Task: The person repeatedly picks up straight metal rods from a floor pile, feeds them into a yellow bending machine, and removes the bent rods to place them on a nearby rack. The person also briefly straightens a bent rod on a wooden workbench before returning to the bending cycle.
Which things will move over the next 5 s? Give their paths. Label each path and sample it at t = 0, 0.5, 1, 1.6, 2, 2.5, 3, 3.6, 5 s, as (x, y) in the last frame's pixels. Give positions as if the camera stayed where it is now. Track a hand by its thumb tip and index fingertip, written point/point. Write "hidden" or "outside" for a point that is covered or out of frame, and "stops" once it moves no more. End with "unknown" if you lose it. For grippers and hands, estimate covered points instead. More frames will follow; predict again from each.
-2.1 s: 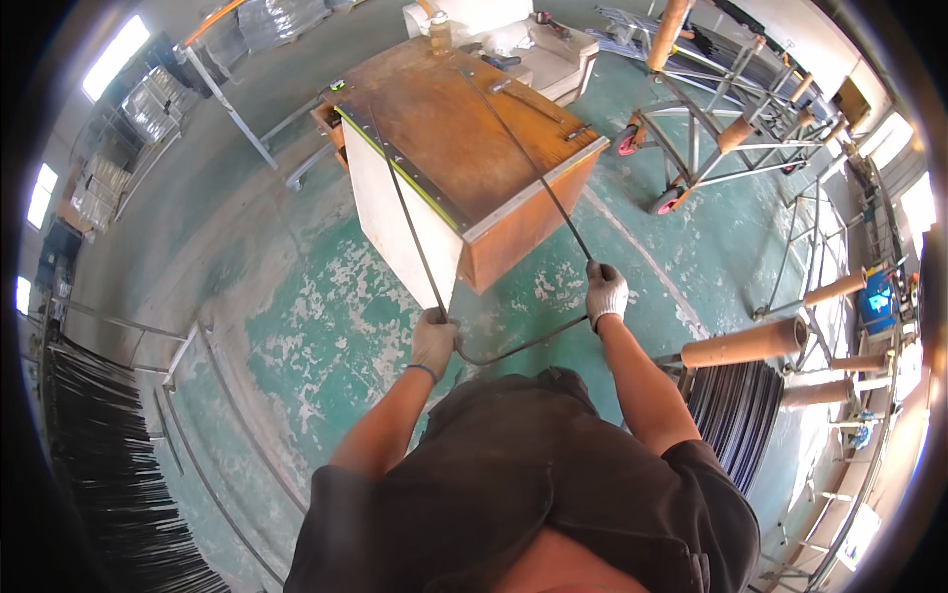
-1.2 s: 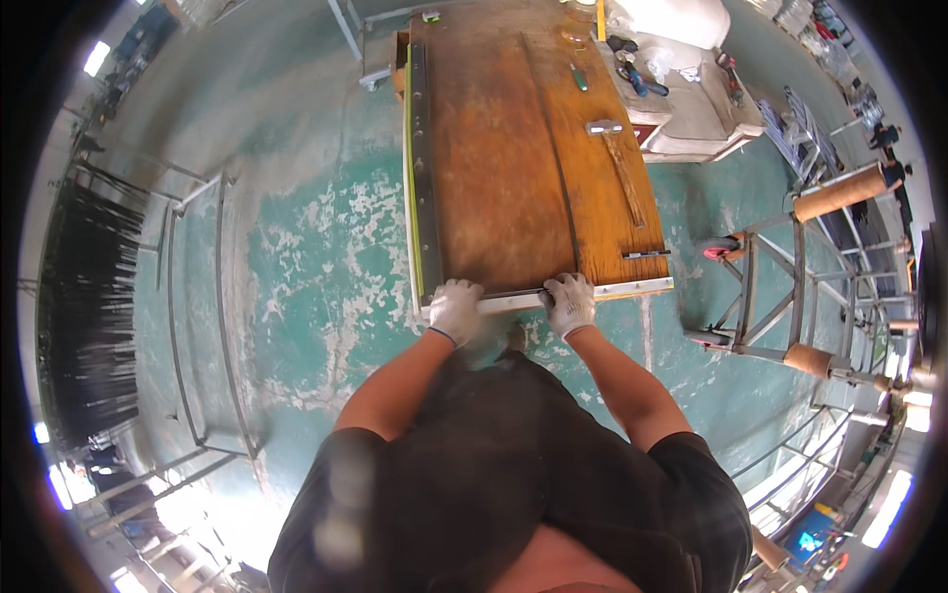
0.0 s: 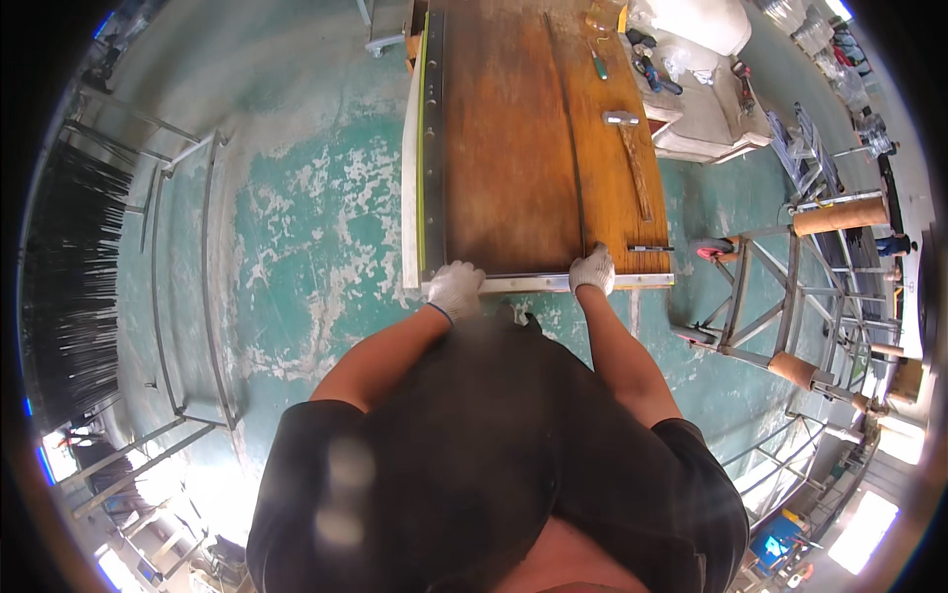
U-shaped bent dark metal rods: (521, 274) (548, 261) (538, 266) (511, 273) (512, 272) (536, 271) (503, 276) (505, 270) (513, 270)
left hand: (473, 291)/(476, 283) (465, 286)/(466, 276) (478, 267)/(483, 257) (478, 287)/(479, 279) (479, 288)/(480, 279) (479, 279)/(484, 272) (476, 249)/(476, 238) (463, 274)/(464, 262) (475, 290)/(480, 279)
right hand: (584, 258)/(595, 246) (639, 185)/(622, 188) (616, 218)/(605, 218) (540, 279)/(542, 272) (540, 277)/(544, 272) (583, 254)/(581, 250) (540, 201)/(547, 189) (529, 265)/(530, 256) (544, 270)/(552, 267)

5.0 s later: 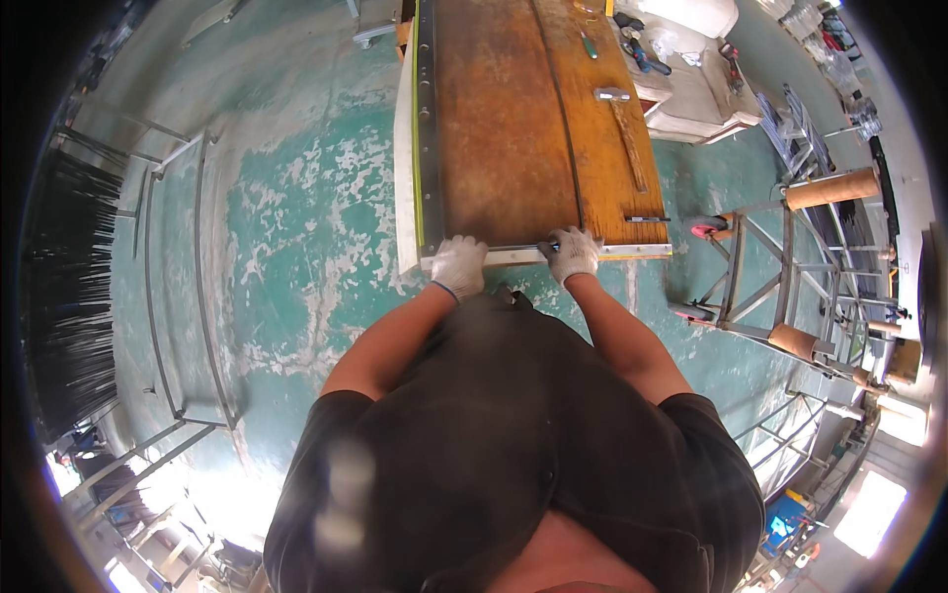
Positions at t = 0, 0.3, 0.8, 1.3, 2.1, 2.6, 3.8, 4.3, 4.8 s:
U-shaped bent dark metal rods: (512, 246) (516, 247) (517, 246) (518, 245) (517, 248) (516, 247) (524, 245) (437, 335) (268, 459)
left hand: (475, 267)/(479, 256) (477, 266)/(482, 256) (477, 266)/(479, 257) (475, 267)/(478, 258) (481, 270)/(478, 257) (479, 268)/(479, 258) (468, 267)/(470, 254) (449, 276)/(436, 260) (254, 483)/(250, 487)
right hand: (543, 245)/(551, 242) (551, 244)/(559, 240) (551, 245)/(557, 241) (551, 244)/(557, 240) (545, 265)/(556, 242) (543, 265)/(554, 243) (576, 217)/(573, 210) (408, 355)/(402, 320) (260, 412)/(258, 394)

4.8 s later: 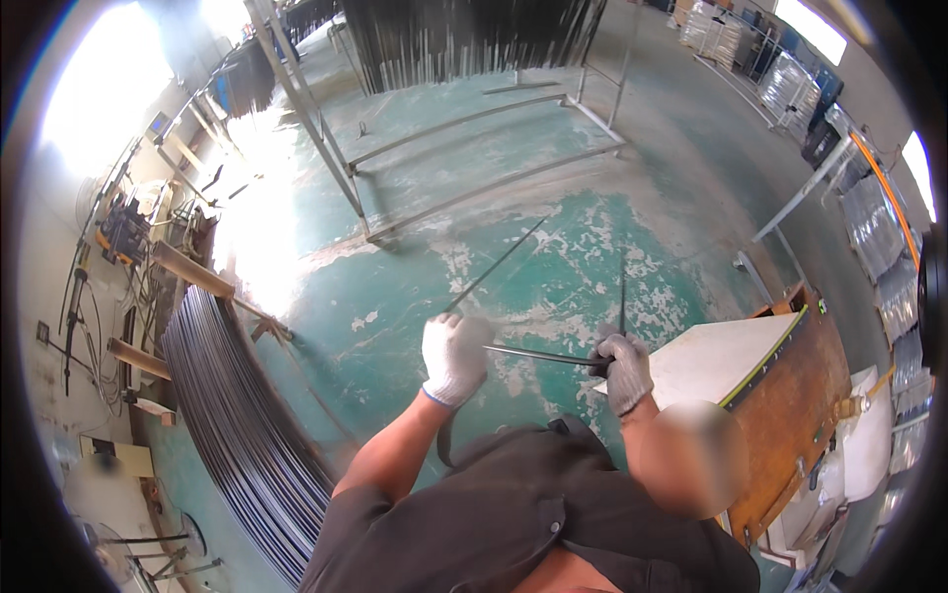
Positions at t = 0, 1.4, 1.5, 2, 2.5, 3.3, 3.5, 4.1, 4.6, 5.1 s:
U-shaped bent dark metal rods: (536, 354) (218, 93) (211, 84) (241, 47) (335, 29) hidden hidden hidden hidden hidden
left hand: (487, 334)/(486, 331) (221, 180)/(217, 177) (227, 179)/(224, 177) (235, 164)/(235, 163) (241, 164)/(243, 163) (225, 161)/(225, 164) (190, 201)/(188, 204) (152, 274)/(152, 282) stops
right hand: (606, 345)/(601, 331) (232, 95)/(237, 99) (228, 84)/(233, 85) (232, 4)/(238, 5) outside (227, 111)/(228, 110) (207, 160)/(206, 160) (192, 259)/(187, 269) (190, 317)/(177, 333) (198, 325)/(198, 329)

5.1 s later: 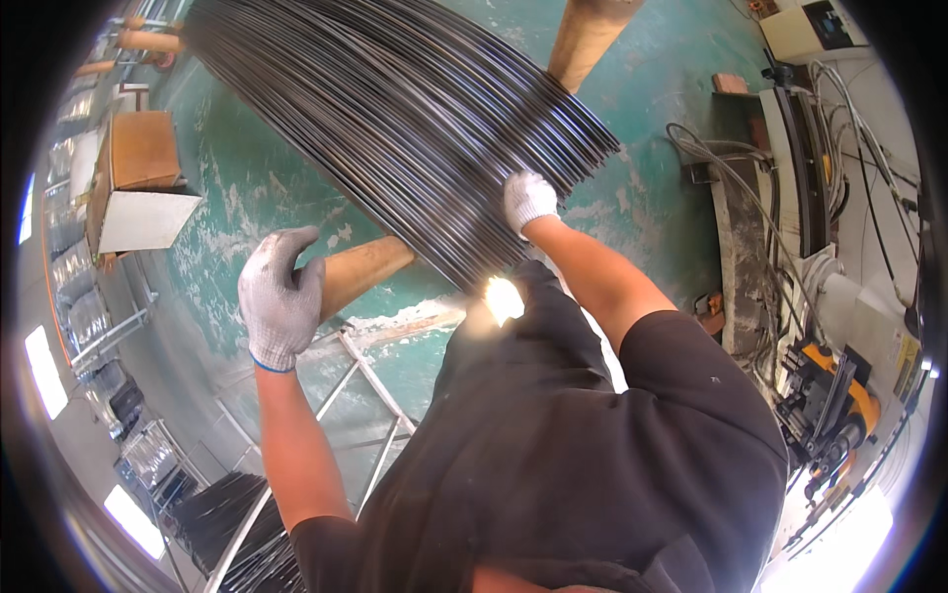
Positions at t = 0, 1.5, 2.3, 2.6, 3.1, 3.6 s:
bunch of straight dark metal rods: (393, 104) (466, 175) (550, 265) (661, 321) (755, 324) (791, 327)
left hand: (311, 265)/(311, 237) (486, 277)/(482, 261) (569, 294)/(579, 303) (753, 356)/(758, 352) (873, 309)/(875, 300) (864, 215)/(860, 221)
right hand: (516, 192)/(522, 186) (585, 350)/(604, 352) (672, 453)/(681, 444) (707, 457)/(705, 452) (751, 465)/(758, 457) (790, 457)/(792, 450)

